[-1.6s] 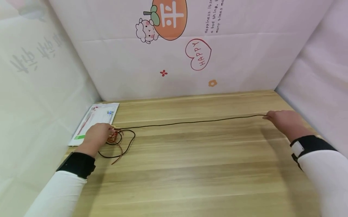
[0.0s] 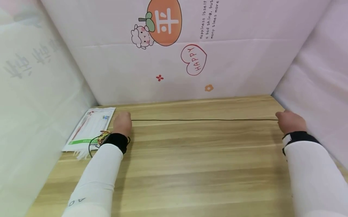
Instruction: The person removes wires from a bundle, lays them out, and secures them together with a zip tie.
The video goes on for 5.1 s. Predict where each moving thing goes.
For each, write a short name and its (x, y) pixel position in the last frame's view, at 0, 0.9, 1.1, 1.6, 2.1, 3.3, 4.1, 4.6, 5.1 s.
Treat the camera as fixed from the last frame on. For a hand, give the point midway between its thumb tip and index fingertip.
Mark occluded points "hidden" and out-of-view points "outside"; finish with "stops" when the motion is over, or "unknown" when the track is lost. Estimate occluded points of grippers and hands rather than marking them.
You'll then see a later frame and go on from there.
black wire: (204, 120) (193, 127) (192, 128) (185, 129) stops
black wire: (129, 140) (129, 140) (129, 140) (129, 140) (129, 140) (129, 140) (103, 156) (91, 160) (112, 155)
tangled bundle of colored wires: (102, 138) (102, 138) (102, 138) (102, 138) (102, 138) hidden (82, 144) (73, 140) (94, 114)
left hand: (131, 120) (124, 130) (123, 130) (123, 120) (124, 139) (112, 137) (96, 148) (93, 140) (124, 114)
right hand: (282, 121) (266, 124) (265, 122) (241, 104) (193, 130) (157, 140) (165, 139) (168, 137) (160, 140)

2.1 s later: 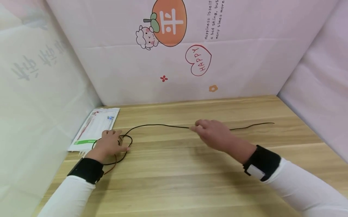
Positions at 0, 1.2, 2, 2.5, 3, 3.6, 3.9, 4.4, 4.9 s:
black wire: (126, 153) (126, 153) (109, 157) (98, 161) (117, 161) (148, 155) (155, 165) (162, 160) (166, 159)
tangled bundle of colored wires: (119, 142) hidden (84, 147) (73, 144) (93, 122) (140, 135) (162, 146) (168, 140) (168, 143)
left hand: (128, 139) (116, 138) (101, 148) (98, 140) (129, 115) (153, 123) (170, 138) (186, 140) (183, 137)
right hand: (198, 131) (162, 141) (170, 140) (173, 138) (165, 141) (186, 149) (183, 146) (183, 143) (182, 140)

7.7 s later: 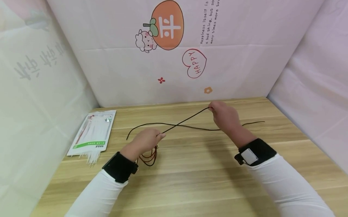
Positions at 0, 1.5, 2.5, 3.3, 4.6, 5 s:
black wire: (165, 132) (176, 124) (219, 123) (225, 137) (194, 116) (187, 121)
tangled bundle of colored wires: (150, 156) (141, 155) (113, 172) (126, 165) stops
left hand: (164, 141) (153, 140) (130, 146) (220, 184) (132, 123) (129, 125)
right hand: (213, 110) (241, 99) (285, 98) (281, 101) (263, 110) (254, 116)

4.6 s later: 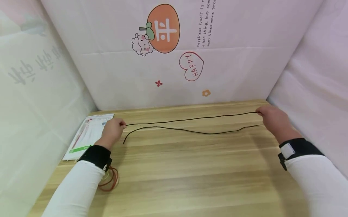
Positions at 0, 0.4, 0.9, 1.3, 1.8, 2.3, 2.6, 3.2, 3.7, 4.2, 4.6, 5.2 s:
black wire: (191, 119) (183, 122) (187, 126) (186, 128) (188, 142) (182, 153) stops
tangled bundle of colored wires: (109, 178) (109, 178) (109, 178) (109, 178) (109, 178) (109, 178) (109, 178) (89, 183) (91, 180) (133, 154) (162, 151) (157, 151)
short red wire: hidden hidden hidden hidden hidden (110, 175) (110, 175) (109, 173) (114, 169) (154, 136) (176, 136) (169, 135)
left hand: (128, 126) (125, 128) (129, 131) (132, 134) (133, 133) (120, 139) (112, 159) (109, 178) (110, 175) (155, 141) (176, 143) (171, 145)
right hand: (261, 113) (252, 119) (250, 123) (246, 127) (246, 121) (234, 121) (224, 132) (216, 136) (209, 136) (187, 138) (188, 143) (182, 143)

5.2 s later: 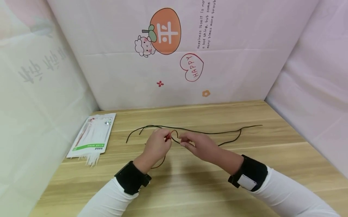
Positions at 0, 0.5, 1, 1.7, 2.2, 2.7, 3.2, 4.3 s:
tangled bundle of colored wires: (165, 140) (167, 142) (161, 138) (172, 148) (179, 142) (158, 148) (112, 163) (108, 167)
short red wire: (172, 132) (178, 137) (175, 133) (184, 129) (186, 121) (181, 125) (154, 142) (164, 132)
left hand: (173, 142) (177, 142) (171, 139) (183, 142) (189, 132) (168, 140) (134, 151) (136, 139)
right hand: (184, 140) (184, 139) (190, 136) (198, 125) (199, 118) (201, 118) (187, 137) (198, 129)

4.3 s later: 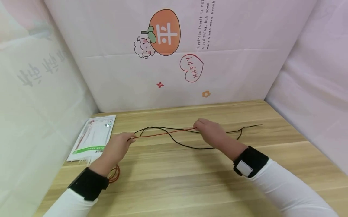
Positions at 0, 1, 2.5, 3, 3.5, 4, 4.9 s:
tangled bundle of colored wires: (114, 174) (114, 174) (114, 174) (116, 171) (148, 169) (191, 166) (185, 146)
short red wire: (165, 133) (194, 134) stops
left hand: (138, 141) (169, 134) (128, 163) (123, 171) (136, 154) (189, 142) (186, 145)
right hand: (199, 130) (221, 133) (209, 143) (206, 144) (200, 144) (184, 152) (194, 138)

